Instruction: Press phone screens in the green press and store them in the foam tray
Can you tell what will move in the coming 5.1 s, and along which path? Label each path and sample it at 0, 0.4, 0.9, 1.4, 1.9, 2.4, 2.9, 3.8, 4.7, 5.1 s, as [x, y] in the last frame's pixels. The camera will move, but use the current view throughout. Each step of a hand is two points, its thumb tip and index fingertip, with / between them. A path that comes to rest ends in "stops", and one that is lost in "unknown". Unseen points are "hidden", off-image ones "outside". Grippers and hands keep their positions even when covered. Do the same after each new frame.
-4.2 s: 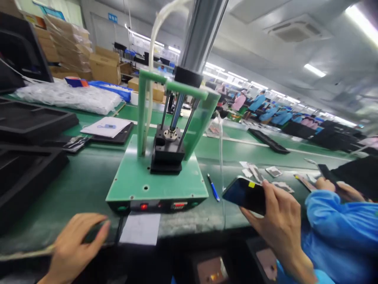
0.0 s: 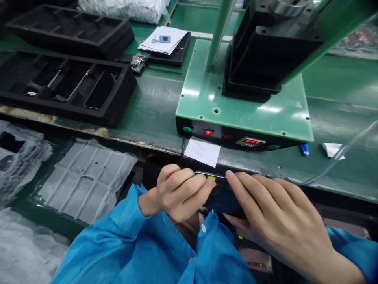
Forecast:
phone screen assembly with yellow tab: [221, 194] [221, 196] [225, 197] [246, 188] [280, 208] [280, 198] [285, 197] [292, 201] [286, 200] [290, 200]
left hand: [209, 182]/[211, 184] [209, 183]/[210, 184] [216, 183]/[214, 177] [240, 160]/[243, 165] [234, 103]/[230, 96] [234, 110]/[239, 93] [235, 110]/[240, 92] [233, 110]/[235, 92] [238, 111]/[234, 93] [236, 111]/[234, 94]
right hand: [228, 205]/[230, 174] [227, 208]/[230, 176] [228, 207]/[229, 175] [249, 208]/[253, 169] [310, 230]/[258, 185] [318, 193]/[259, 171] [290, 182]/[260, 170] [286, 183]/[266, 170] [292, 196]/[277, 179] [296, 206]/[280, 179]

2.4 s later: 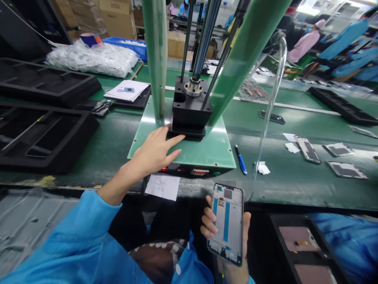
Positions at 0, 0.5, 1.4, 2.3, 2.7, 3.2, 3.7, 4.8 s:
left hand: [178, 150]/[182, 137] [179, 150]/[183, 136] [178, 150]/[180, 135] [181, 151]/[180, 135] [180, 151]/[180, 135] [180, 151]/[182, 136] [181, 152]/[182, 136] [190, 144]/[187, 130]
right hand: [248, 212]/[209, 199] [230, 206]/[209, 197] [229, 207]/[213, 197] [229, 221]/[219, 205] [232, 230]/[221, 205] [231, 233]/[215, 208] [230, 231]/[213, 206] [237, 234]/[218, 208]

